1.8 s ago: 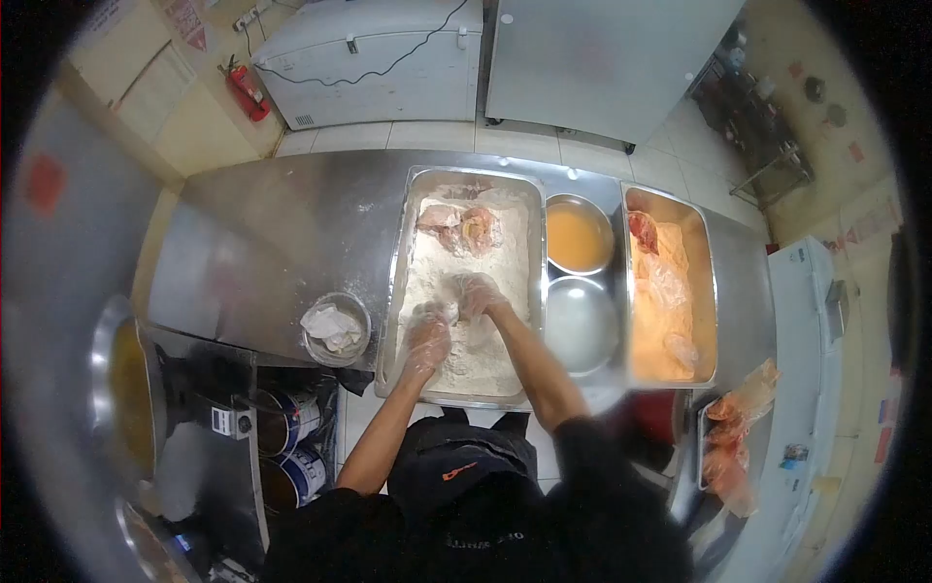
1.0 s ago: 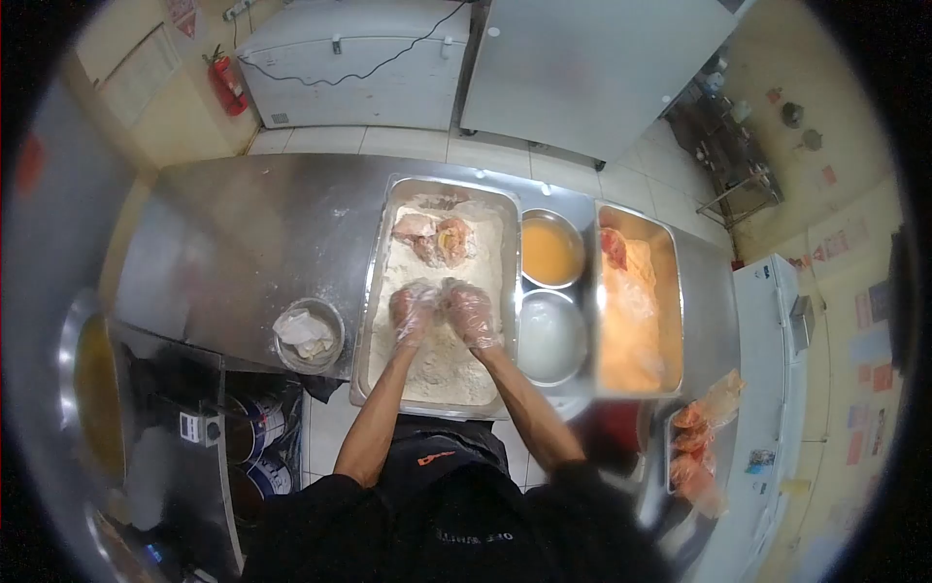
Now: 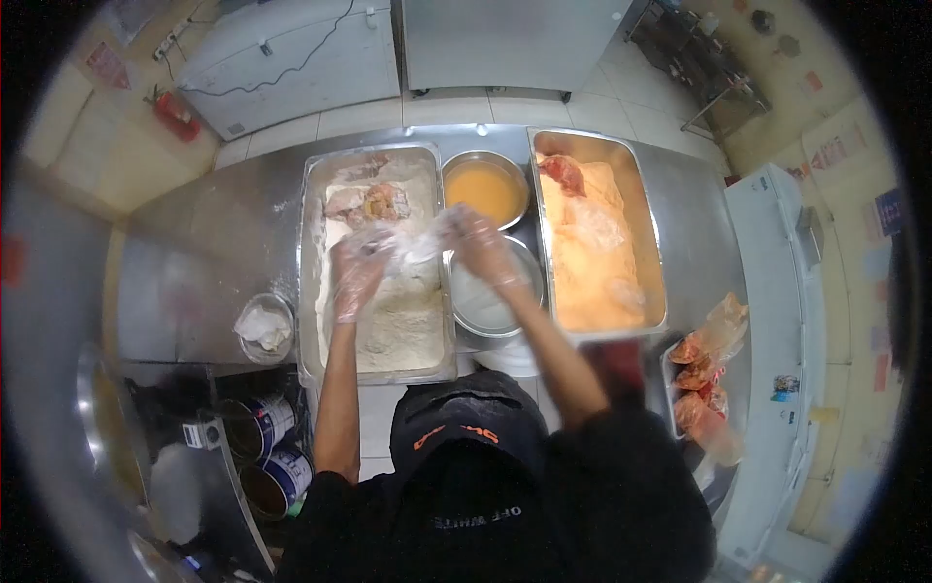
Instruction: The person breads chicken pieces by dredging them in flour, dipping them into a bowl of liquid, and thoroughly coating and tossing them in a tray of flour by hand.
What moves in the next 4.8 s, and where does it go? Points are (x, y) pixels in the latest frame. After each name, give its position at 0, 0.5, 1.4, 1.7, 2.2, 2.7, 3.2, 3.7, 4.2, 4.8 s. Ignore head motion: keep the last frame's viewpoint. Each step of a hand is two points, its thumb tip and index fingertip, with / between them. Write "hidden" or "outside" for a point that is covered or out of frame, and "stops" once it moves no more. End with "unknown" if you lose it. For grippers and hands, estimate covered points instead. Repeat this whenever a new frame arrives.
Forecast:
chicken piece: (396, 246) (484, 283) (489, 261) (375, 193) hidden hidden hidden hidden hidden hidden
chicken piece: (431, 238) (505, 269) (510, 248) (410, 181) hidden hidden hidden hidden hidden hidden
chicken piece: hidden hidden hidden hidden hidden hidden hidden (331, 289) (343, 270) (338, 261)
chicken piece: hidden hidden hidden hidden hidden hidden hidden hidden (383, 259) (360, 263)
left hand: (394, 242)/(395, 235) (495, 295)/(490, 288) (482, 250)/(478, 242) (375, 194)/(373, 187) (382, 289)/(368, 287) (353, 288)/(344, 279) (356, 283)/(354, 281) (325, 283)/(319, 289) (340, 263)/(332, 264) (330, 254)/(329, 250)
right hand: (451, 226)/(455, 217) (512, 249)/(509, 247) (505, 230)/(508, 229) (412, 178)/(418, 175) (401, 288)/(408, 278) (397, 273)/(397, 261) (406, 267)/(410, 267) (409, 277)/(408, 272) (378, 251)/(379, 253) (356, 259)/(361, 250)

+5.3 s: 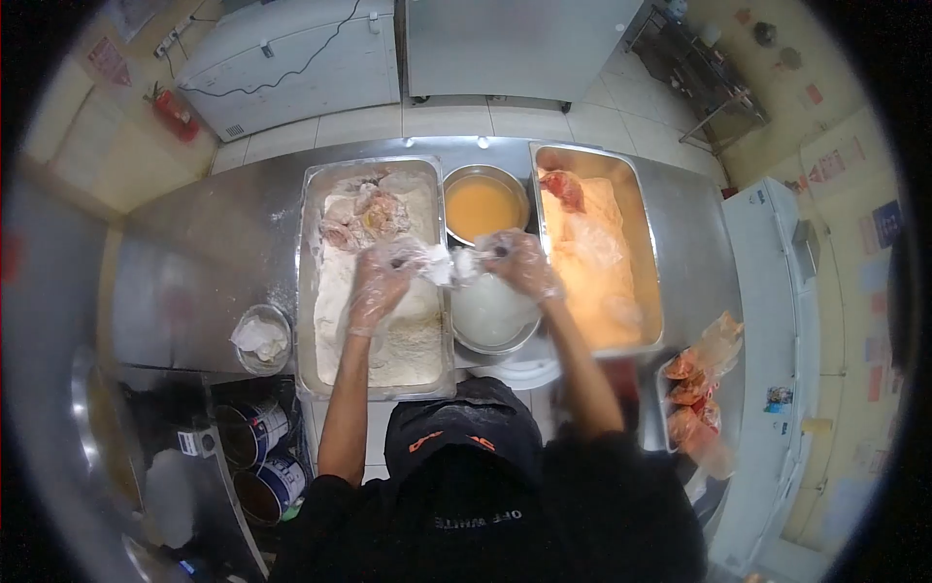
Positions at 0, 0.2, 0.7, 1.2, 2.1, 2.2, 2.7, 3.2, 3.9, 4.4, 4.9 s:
chicken piece: (433, 265) (496, 297) (479, 292) (488, 302) hidden hidden hidden hidden hidden hidden hidden
chicken piece: (466, 265) (520, 272) (511, 287) (508, 281) hidden hidden hidden hidden hidden hidden hidden
chicken piece: hidden hidden hidden hidden hidden hidden hidden (351, 340) (336, 291) (330, 283) (491, 285)
chicken piece: hidden hidden hidden hidden hidden hidden hidden hidden (372, 283) (379, 278) (522, 258)
left hand: (413, 254)/(413, 245) (493, 277)/(492, 270) (482, 302)/(483, 298) (482, 286)/(477, 286) (369, 330)/(366, 317) (372, 328)/(364, 314) (367, 330)/(365, 325) (361, 350)/(356, 326) (343, 290)/(332, 279) (343, 283)/(337, 271) (481, 289)/(483, 267)
right hand: (491, 250)/(497, 242) (522, 267)/(524, 259) (511, 282)/(510, 283) (517, 266)/(516, 256) (410, 316)/(411, 308) (409, 312)/(411, 305) (396, 297)/(400, 298) (390, 301)/(391, 289) (371, 287)/(371, 278) (377, 278)/(379, 269) (521, 248)/(527, 239)

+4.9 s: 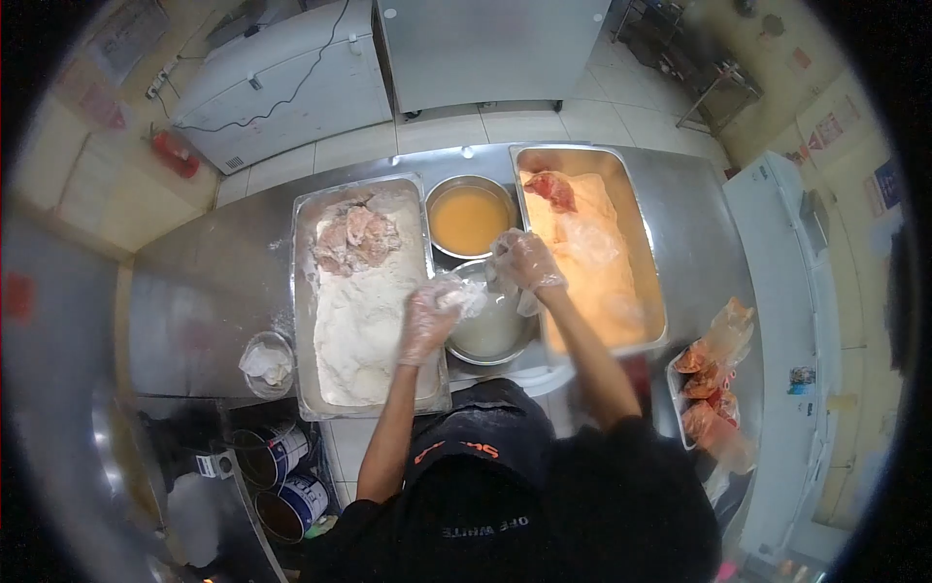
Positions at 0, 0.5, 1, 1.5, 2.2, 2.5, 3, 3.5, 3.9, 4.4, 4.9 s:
chicken piece: (466, 297) (486, 326) (473, 309) (322, 249) hidden hidden hidden hidden hidden hidden hidden
chicken piece: (499, 267) (504, 289) (497, 285) (361, 247) hidden hidden hidden hidden hidden hidden hidden
chicken piece: hidden hidden hidden hidden hidden hidden (326, 353) (334, 355) (326, 353) (329, 318) (324, 306)
chicken piece: hidden hidden hidden hidden hidden hidden hidden (383, 327) (382, 322) (343, 313) (345, 304)
left hand: (456, 303)/(457, 281) (493, 334)/(491, 331) (466, 304)/(463, 292) (331, 255)/(328, 238) (342, 360)/(343, 356) (332, 362)/(328, 348) (335, 358)/(324, 344) (345, 354)/(335, 352) (322, 343)/(312, 337) (322, 313)/(318, 313) (318, 291)/(316, 297)
right hand: (498, 256)/(503, 247) (505, 281)/(504, 282) (492, 264)/(496, 265) (374, 242)/(372, 235) (380, 367)/(382, 346) (368, 352)/(378, 335) (378, 331)/(380, 321) (389, 328)/(384, 315) (387, 323)/(380, 315) (348, 304)/(351, 297) (345, 284)/(346, 281)

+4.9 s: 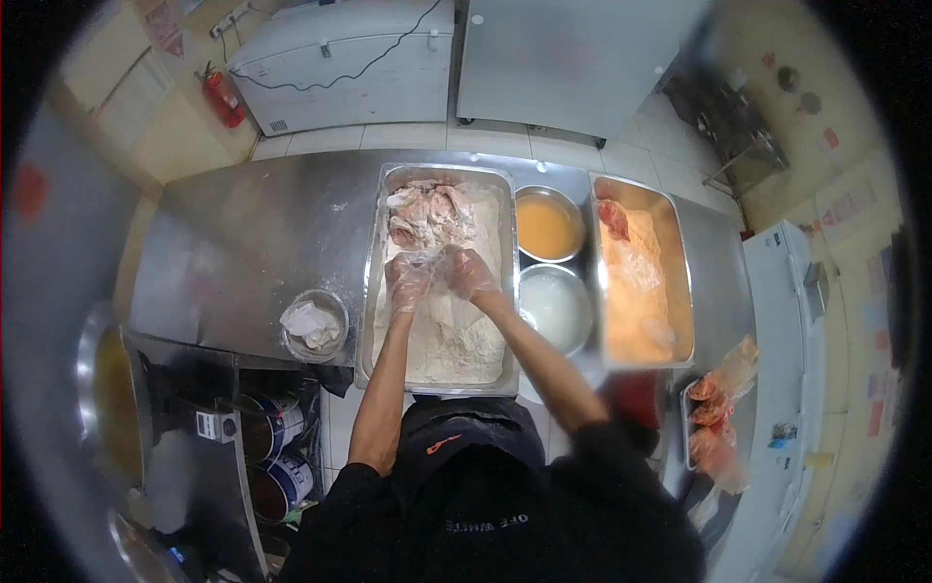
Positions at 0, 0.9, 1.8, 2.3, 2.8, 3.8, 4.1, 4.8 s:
chicken piece: (424, 270) (560, 304) (549, 304) (525, 245) hidden hidden hidden hidden
chicken piece: (444, 273) (582, 296) (586, 297) (558, 222) hidden hidden hidden hidden
left hand: (422, 254)/(417, 259) (558, 291)/(549, 288) (550, 289)/(547, 287) (522, 226)/(511, 225) (449, 292)/(454, 269) (438, 345)/(416, 313) (424, 347)/(423, 306) (432, 332)/(426, 321)
right hand: (451, 253)/(449, 251) (586, 273)/(586, 270) (583, 287)/(596, 284) (581, 212)/(585, 208) (458, 233)/(468, 227) (465, 340)/(461, 336) (459, 340)/(454, 328) (445, 348)/(445, 317)

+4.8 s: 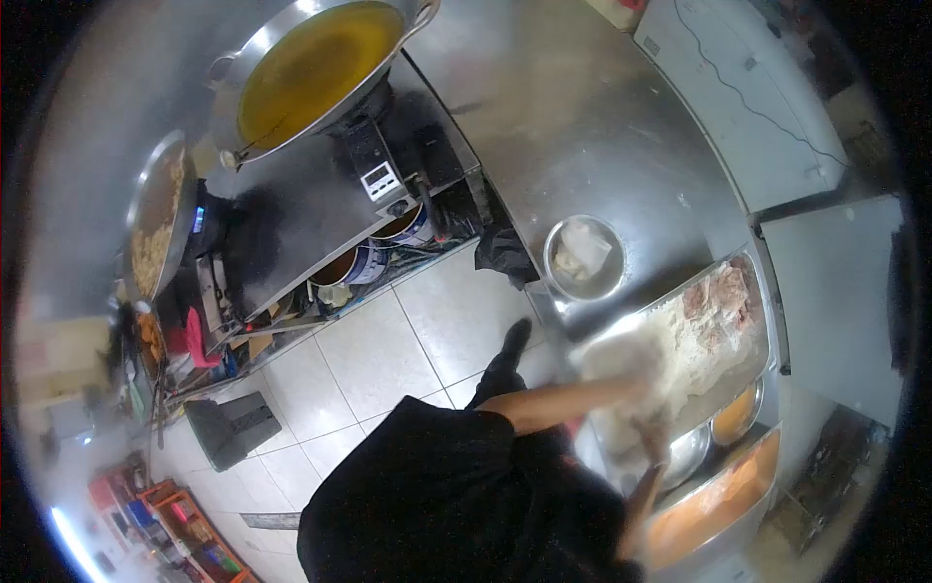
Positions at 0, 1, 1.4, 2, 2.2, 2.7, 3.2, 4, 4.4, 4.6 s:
chicken piece: hidden (709, 422) (714, 390) (708, 482) (696, 466) (708, 480) (770, 381) (705, 352) stops
left hand: (633, 379)/(641, 369) (639, 405)/(642, 394) (645, 399)/(669, 371) (623, 397)/(635, 362) (613, 399)/(632, 355) (617, 400)/(648, 355) (629, 411)/(658, 384) (603, 389)/(628, 370) (631, 379)/(636, 351) (650, 364)/(654, 341)
right hand: (637, 414)/(659, 394) (704, 415)/(712, 418) (720, 390)/(726, 393) (720, 472)/(723, 470) (702, 460)/(703, 458) (719, 480)/(721, 479) (774, 392)/(773, 392) (633, 411)/(639, 401) (628, 413)/(639, 402) (650, 398)/(657, 388)

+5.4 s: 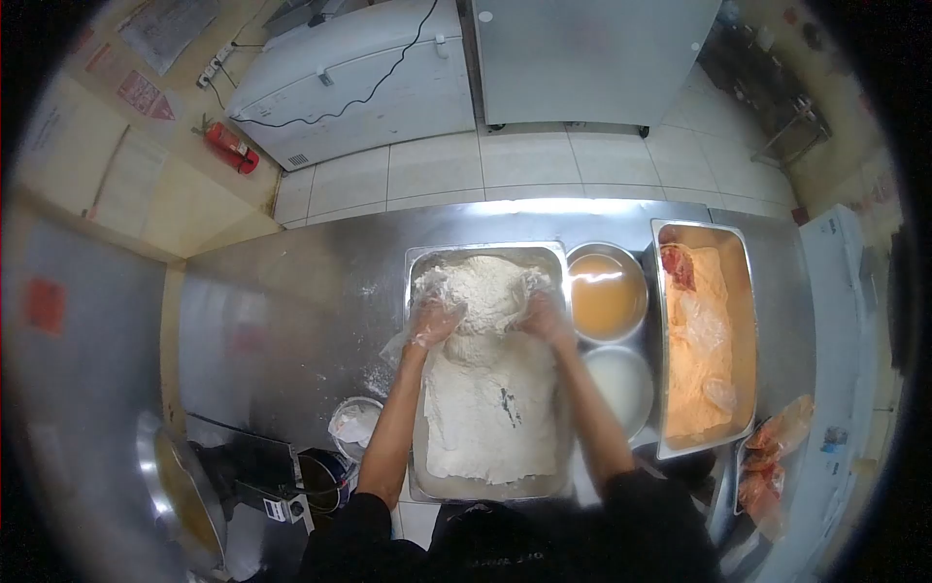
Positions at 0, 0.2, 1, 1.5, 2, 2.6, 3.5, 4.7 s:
pile of chicken pieces: (484, 291) (479, 287) (481, 311) (478, 333) (476, 317) (476, 317) (481, 320) (485, 314)
left hand: (466, 309)/(438, 286) (473, 290)/(442, 264) (461, 301)/(453, 300) (446, 359)/(438, 351) (472, 383)/(467, 375) (483, 427)/(484, 421) (470, 371)/(451, 347) (441, 338)/(449, 335)
right hand: (506, 322)/(526, 299) (501, 300)/(523, 288) (502, 327)/(514, 304) (520, 347)/(512, 338) (502, 392)/(517, 366) (511, 416)/(512, 408) (510, 341)/(518, 339) (517, 335)/(523, 335)

